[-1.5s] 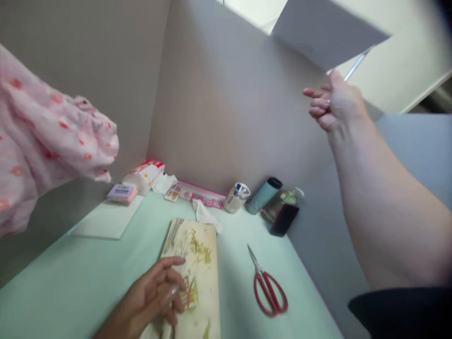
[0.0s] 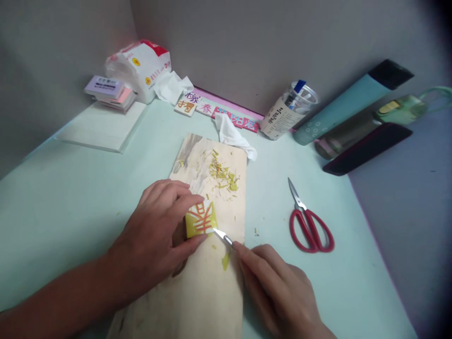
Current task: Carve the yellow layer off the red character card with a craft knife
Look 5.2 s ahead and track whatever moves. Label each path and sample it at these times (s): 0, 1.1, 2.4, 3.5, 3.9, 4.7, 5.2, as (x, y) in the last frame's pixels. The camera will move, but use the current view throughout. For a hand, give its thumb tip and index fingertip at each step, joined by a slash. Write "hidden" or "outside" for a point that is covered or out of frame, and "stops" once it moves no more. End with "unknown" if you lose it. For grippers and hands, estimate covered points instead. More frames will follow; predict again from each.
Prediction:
silver craft knife: (233, 245) (233, 245) (229, 243) (232, 244) (235, 244) (235, 240) (232, 236)
right hand: (251, 271)/(235, 244) (246, 267)/(231, 244) (242, 270)/(229, 241) (251, 264)/(235, 243) (250, 260)/(235, 239) (248, 258)/(234, 237) (246, 256)/(234, 235)

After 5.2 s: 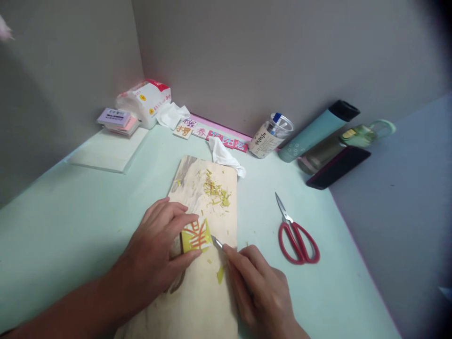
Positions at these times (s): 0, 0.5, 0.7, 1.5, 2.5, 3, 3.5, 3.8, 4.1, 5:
yellow card with red character: (196, 235) (196, 235) (196, 236) (197, 236) (196, 236) (196, 236) (198, 238) (198, 237) (198, 236) (201, 256)
silver craft knife: (225, 249) (224, 247) (224, 248) (223, 246) (224, 242) (225, 242) (223, 244) (221, 240) (219, 238) (223, 243)
left hand: (194, 243)/(199, 222) (194, 242)/(199, 222) (194, 242)/(200, 223) (194, 242)/(199, 222) (193, 244)/(200, 222) (193, 244)/(201, 222) (194, 243)/(199, 225) (195, 241)/(198, 224) (195, 242)/(198, 224) (195, 256)/(209, 243)
right hand: (237, 268)/(226, 247) (237, 267)/(225, 246) (236, 270)/(225, 247) (235, 264)/(223, 243) (236, 261)/(225, 241) (238, 261)/(227, 241) (237, 264)/(226, 242) (233, 258)/(222, 237) (231, 254)/(220, 234) (215, 249)/(215, 253)

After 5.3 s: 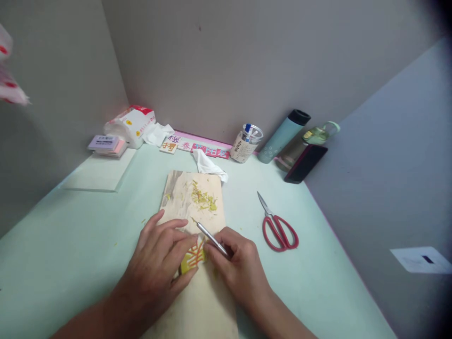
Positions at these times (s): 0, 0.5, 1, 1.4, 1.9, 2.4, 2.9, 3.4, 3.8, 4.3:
yellow card with red character: (194, 255) (184, 239) stops
silver craft knife: (213, 240) (236, 223) (223, 250) (225, 250) (233, 237) (223, 258) (219, 257) (218, 257) (217, 254) (215, 251)
left hand: (188, 255)/(199, 243) (183, 246)/(185, 225) (186, 245)/(190, 224) (186, 246)/(190, 226) (187, 249)/(190, 227) stops
right hand: (210, 246)/(210, 255) (236, 229)/(233, 238) (229, 255)/(217, 248) (227, 252)/(217, 247) (238, 245)/(228, 236) (229, 262)/(218, 253) (226, 264)/(214, 254) (228, 266)/(216, 255) (227, 262)/(214, 252) (223, 261)/(213, 252)

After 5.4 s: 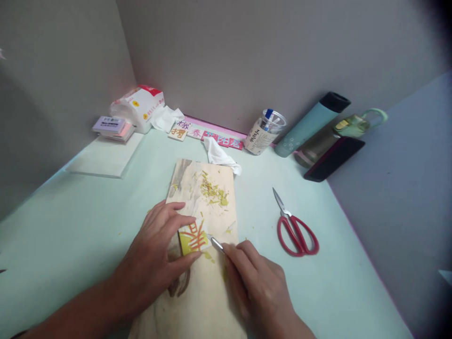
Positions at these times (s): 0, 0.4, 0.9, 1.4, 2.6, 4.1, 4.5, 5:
yellow card with red character: (194, 237) (194, 237) (194, 237) (194, 237) (194, 239) (171, 206) (195, 249) (195, 249)
silver craft knife: (224, 249) (224, 245) (232, 265) (225, 257) (225, 257) (215, 205) (245, 228) (237, 265)
left hand: (194, 245)/(195, 225) (194, 245)/(195, 225) (194, 246)/(194, 226) (194, 246)/(194, 226) (195, 245)/(195, 226) (166, 218)/(156, 190) (190, 256)/(201, 234) (196, 260)/(197, 231)
right hand: (235, 261)/(224, 249) (237, 258)/(225, 245) (240, 270)/(226, 262) (239, 274)/(227, 257) (238, 271)/(226, 256) (204, 212)/(194, 214) (245, 236)/(234, 228) (243, 272)/(227, 255)

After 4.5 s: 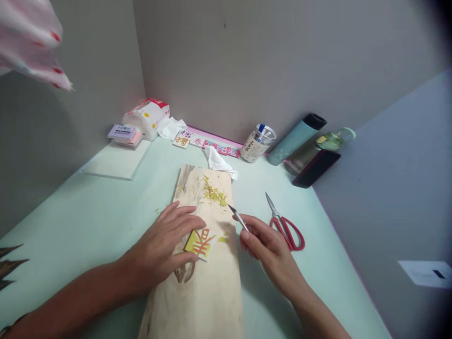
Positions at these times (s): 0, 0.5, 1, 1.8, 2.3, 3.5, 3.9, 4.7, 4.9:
silver craft knife: (242, 223) (236, 254) (216, 247) (237, 257) (222, 263) (217, 258) stops
right hand: (243, 229)/(233, 224) (241, 260)/(227, 246) (220, 244)/(214, 251) (239, 260)/(226, 253) (236, 275)/(219, 262) (236, 268)/(218, 256) (234, 266)/(218, 257) (234, 270)/(219, 268) (231, 269)/(221, 268)

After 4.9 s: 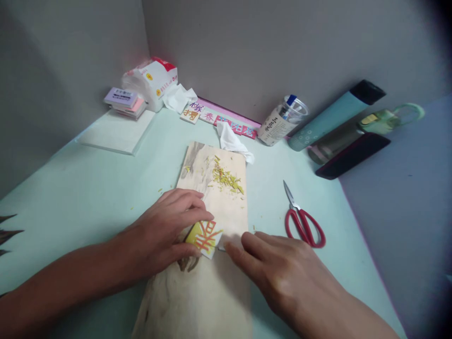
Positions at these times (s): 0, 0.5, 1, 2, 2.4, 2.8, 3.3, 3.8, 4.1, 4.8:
silver craft knife: (222, 247) (233, 252) (224, 245) (230, 251) (233, 257) (227, 254) (223, 254) (223, 255) (223, 257) (229, 253)
left hand: (208, 248)/(216, 224) (208, 249)/(215, 223) (206, 246)/(216, 224) (207, 246)/(216, 223) (204, 246)/(216, 222) (204, 246)/(214, 222) (204, 245)/(216, 224) (199, 246)/(214, 224) stops
right hand: (243, 264)/(230, 262) (249, 271)/(227, 253) (243, 245)/(228, 249) (243, 258)/(222, 250) (254, 279)/(234, 258) (246, 274)/(228, 256) (242, 276)/(225, 256) (243, 280)/(226, 255) (240, 292)/(226, 258) (248, 290)/(235, 259)

